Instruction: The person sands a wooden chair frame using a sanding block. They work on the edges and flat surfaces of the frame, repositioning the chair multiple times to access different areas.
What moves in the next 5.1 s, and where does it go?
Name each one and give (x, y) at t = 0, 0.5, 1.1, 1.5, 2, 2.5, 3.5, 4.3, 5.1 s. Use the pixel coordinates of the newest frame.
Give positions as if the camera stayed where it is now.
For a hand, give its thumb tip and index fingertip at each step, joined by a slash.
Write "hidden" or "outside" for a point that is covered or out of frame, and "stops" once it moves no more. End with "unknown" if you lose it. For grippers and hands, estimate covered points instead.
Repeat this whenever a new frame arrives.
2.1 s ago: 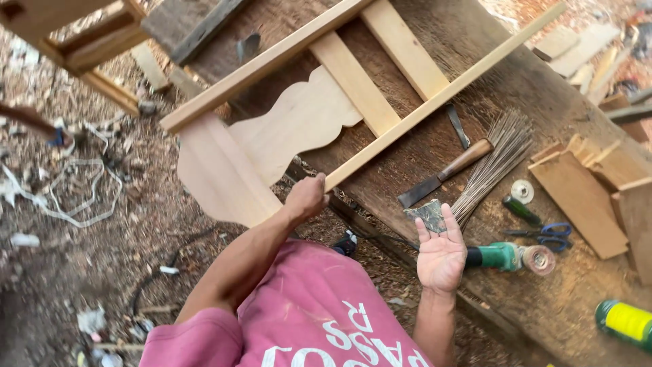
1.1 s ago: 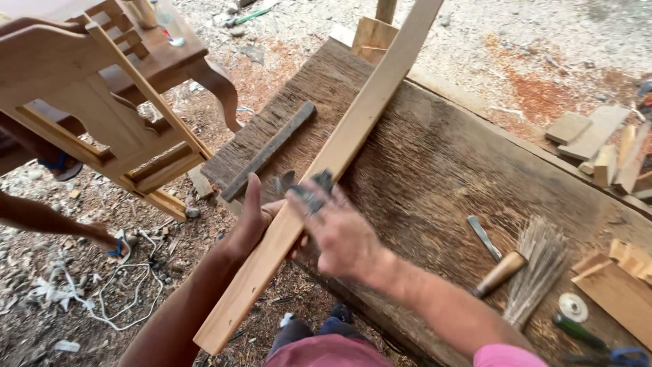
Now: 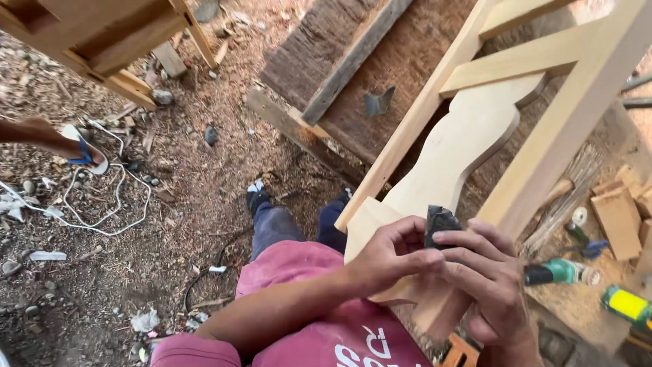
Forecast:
light wooden chair back frame: (514, 87) (502, 98) (523, 95) (523, 95) (523, 95) (513, 99) (484, 119) (474, 129) (484, 123)
folded dark sandpaper piece: (441, 226) (402, 206) (578, 286) outside outside (436, 133) hidden (455, 121) hidden
left hand: (428, 260)/(437, 242) (387, 211)/(381, 200) (551, 303)/(534, 272) outside outside (535, 223)/(515, 184) (526, 220)/(510, 181) (529, 220)/(515, 179) (527, 217)/(506, 201)
right hand: (487, 329)/(429, 265) (467, 276)/(414, 248) outside/(542, 329) outside outside (434, 165)/(420, 143) (425, 165)/(414, 160) (438, 141)/(441, 125) (405, 222)/(383, 200)

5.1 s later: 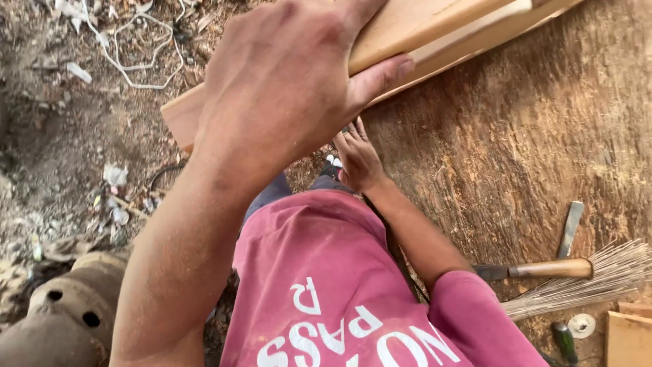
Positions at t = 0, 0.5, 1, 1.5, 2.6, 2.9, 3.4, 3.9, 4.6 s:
light wooden chair back frame: (474, 29) (469, 30) (465, 31) (460, 32) (493, 3) (496, 10) (487, 12) outside (453, 77)
folded dark sandpaper piece: hidden hidden hidden (453, 68) (448, 75) (414, 93) (357, 121) (459, 83) (246, 38)
right hand: (345, 169)/(332, 122) (344, 142)/(328, 121) (372, 128)/(360, 114) (408, 97)/(412, 83) (394, 66)/(419, 51) (378, 93)/(396, 72) (365, 157)/(341, 123) (569, 273)/(488, 86) outside

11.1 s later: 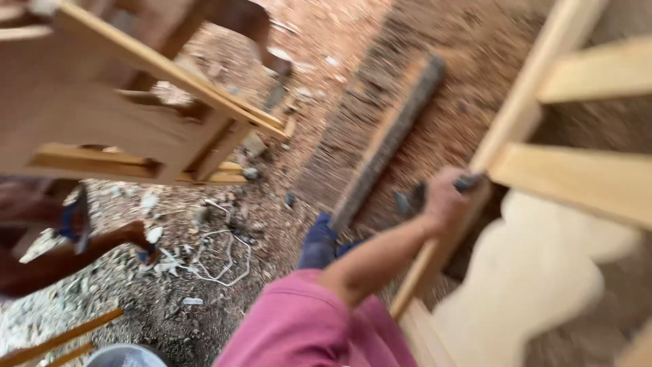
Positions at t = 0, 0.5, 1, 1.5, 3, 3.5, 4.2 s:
light wooden chair back frame: hidden (599, 208) (598, 212) (640, 222) (642, 244) (641, 228) (589, 204)
folded dark sandpaper piece: (466, 183) (462, 181) (437, 225) (470, 182) (495, 149) (515, 115) (522, 109)
left hand: (480, 184)/(471, 185) (471, 179)/(462, 182) (449, 222)/(440, 222) (486, 179)/(469, 185) (504, 156)/(481, 162) (528, 118)/(504, 127) (533, 114)/(513, 112)

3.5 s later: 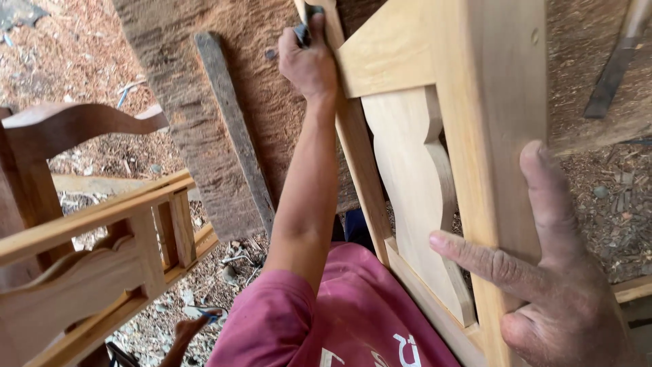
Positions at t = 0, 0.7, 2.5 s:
light wooden chair back frame: (423, 82) (399, 73) (346, 53)
folded dark sandpaper piece: (308, 25) (315, 9) outside
left hand: (318, 18)/(313, 42) (326, 5)/(312, 19) outside
right hand: (527, 287)/(453, 241) (507, 300)/(429, 263) (387, 182)/(450, 124)

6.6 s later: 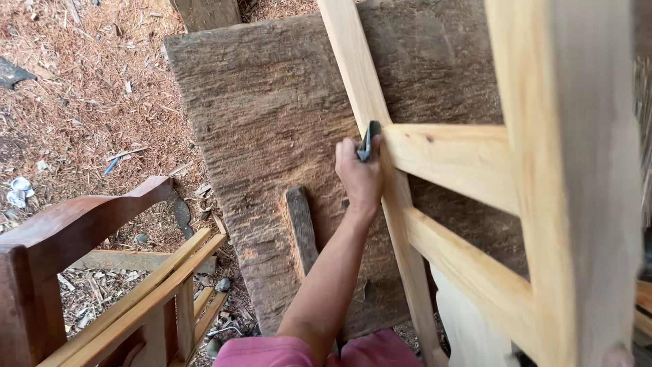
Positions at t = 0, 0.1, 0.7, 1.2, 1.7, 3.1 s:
light wooden chair back frame: hidden (475, 271) outside outside outside (465, 200)
folded dark sandpaper piece: (368, 142) (374, 162) (382, 348) outside outside (404, 254)
left hand: (381, 138)/(363, 151) (384, 158)/(369, 174) (398, 357)/(385, 335) outside outside (414, 261)/(409, 262)

